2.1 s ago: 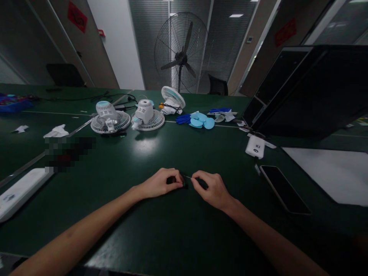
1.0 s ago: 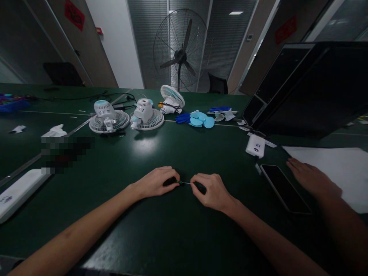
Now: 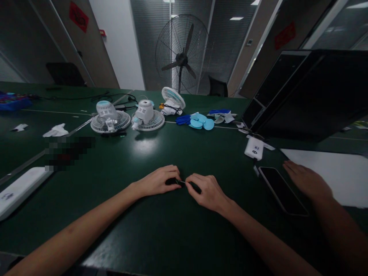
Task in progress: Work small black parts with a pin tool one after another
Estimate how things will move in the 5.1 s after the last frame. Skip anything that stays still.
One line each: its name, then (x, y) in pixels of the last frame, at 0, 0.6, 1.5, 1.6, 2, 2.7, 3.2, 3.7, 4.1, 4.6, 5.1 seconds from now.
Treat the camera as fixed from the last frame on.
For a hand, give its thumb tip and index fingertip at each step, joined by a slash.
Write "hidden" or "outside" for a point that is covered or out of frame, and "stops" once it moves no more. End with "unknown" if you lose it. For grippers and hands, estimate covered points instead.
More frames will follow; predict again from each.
small black part with green patch: (175, 182) (175, 182) (118, 143) stops
left hand: (180, 188)/(182, 184) (179, 189)/(183, 185) (120, 147)/(117, 142) (118, 147)/(114, 142) (111, 150)/(109, 148) (110, 140)/(108, 138) (111, 143)/(108, 138) (117, 144)/(114, 141) stops

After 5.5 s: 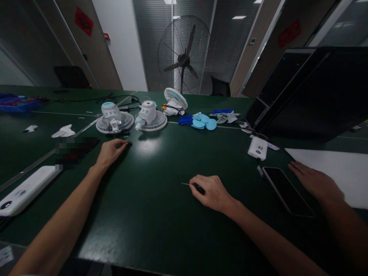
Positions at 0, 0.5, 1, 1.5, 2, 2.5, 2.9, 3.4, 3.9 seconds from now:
black-handled pin tool: (194, 186) (196, 184) (195, 184) (193, 184) (198, 184) (195, 188) (207, 176) (205, 178) (204, 178)
small black part with green patch: (126, 143) (177, 178) (176, 178) (179, 182) (177, 179) (179, 181) (179, 196) (137, 146) (122, 143)
left hand: (129, 145)/(129, 143) (179, 183)/(182, 179) (181, 184)/(183, 181) (184, 188)/(185, 184) (182, 185)/(184, 182) (183, 186)/(184, 183) (182, 203)/(188, 197) (141, 148)/(140, 145) (119, 144)/(119, 142)
right hand: (192, 187)/(190, 187) (194, 183)/(193, 184) (194, 184)/(192, 184) (192, 184)/(189, 184) (196, 184)/(195, 185) (192, 188)/(189, 188) (202, 175)/(200, 176) (202, 177)/(198, 178) (201, 177)/(198, 179)

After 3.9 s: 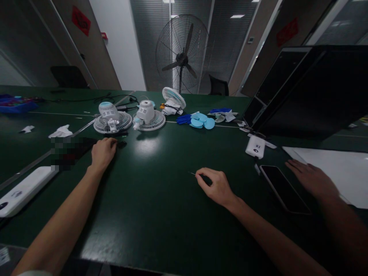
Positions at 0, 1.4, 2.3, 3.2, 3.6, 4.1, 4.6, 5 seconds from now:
black-handled pin tool: (201, 177) (200, 178) (200, 179) (196, 184) (197, 184) (194, 183) (189, 183) (195, 183)
small black part with green patch: (120, 143) (122, 143) (122, 143) (176, 179) stops
left hand: (117, 144)/(116, 142) (123, 143)/(121, 142) (124, 142)/(120, 142) (180, 184)/(183, 180) (180, 184)/(182, 180) (181, 186)/(183, 182) stops
right hand: (198, 176)/(195, 177) (197, 177)/(194, 178) (197, 178)/(194, 178) (195, 184)/(193, 185) (195, 184)/(193, 185) (190, 182)/(188, 183) (188, 183)/(186, 183) (193, 182)/(191, 183)

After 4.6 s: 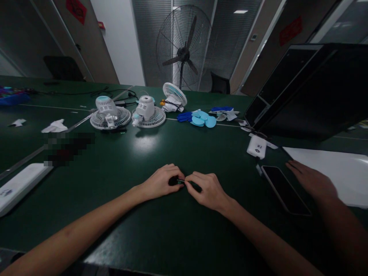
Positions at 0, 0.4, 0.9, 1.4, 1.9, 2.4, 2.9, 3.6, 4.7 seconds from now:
small black part with green patch: (177, 181) (177, 181) (126, 145) (115, 141) (116, 143) (116, 143) (115, 144) (117, 145) (118, 146)
left hand: (183, 187)/(185, 182) (182, 187)/(185, 182) (129, 148)/(131, 144) (115, 142)/(115, 140) (114, 143)/(113, 141) (117, 145)/(116, 142) (118, 145)/(115, 142) (119, 146)/(117, 143) (120, 144)/(117, 144)

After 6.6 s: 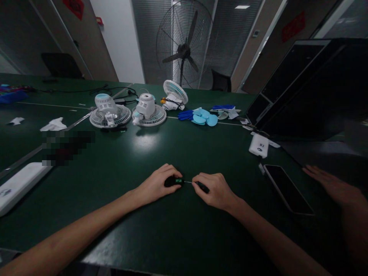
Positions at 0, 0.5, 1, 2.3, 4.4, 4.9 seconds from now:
black-handled pin tool: (197, 185) (195, 185) (191, 186) (191, 190) hidden hidden
small black part with green patch: (175, 181) (174, 182) (175, 183) (175, 185) (117, 141) (117, 141)
left hand: (179, 186)/(182, 179) (181, 188)/(183, 184) (183, 189)/(183, 185) (181, 191)/(184, 186) (113, 139)/(110, 136) (116, 139)/(112, 136)
right hand: (195, 184)/(193, 185) (193, 185)/(191, 186) (190, 187)/(188, 187) (189, 190)/(186, 189) unknown

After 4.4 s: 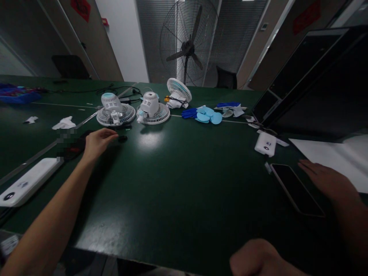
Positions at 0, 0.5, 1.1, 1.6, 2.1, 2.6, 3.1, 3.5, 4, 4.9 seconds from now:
black-handled pin tool: hidden hidden (182, 246) (180, 239) (180, 233) (200, 181) (197, 181) (194, 181) (203, 175) (215, 164)
small black part with green patch: (122, 139) (122, 139) (124, 137) (124, 138) (125, 140) (177, 177) (176, 177) (176, 178) (150, 155) (121, 139)
left hand: (118, 137)/(116, 134) (121, 137)/(118, 133) (127, 137)/(125, 135) (125, 139)/(123, 136) (130, 141)/(127, 139) (181, 183)/(184, 179) (182, 183)/(183, 179) (183, 184)/(184, 180) (149, 156)/(154, 154) (117, 142)/(113, 141)

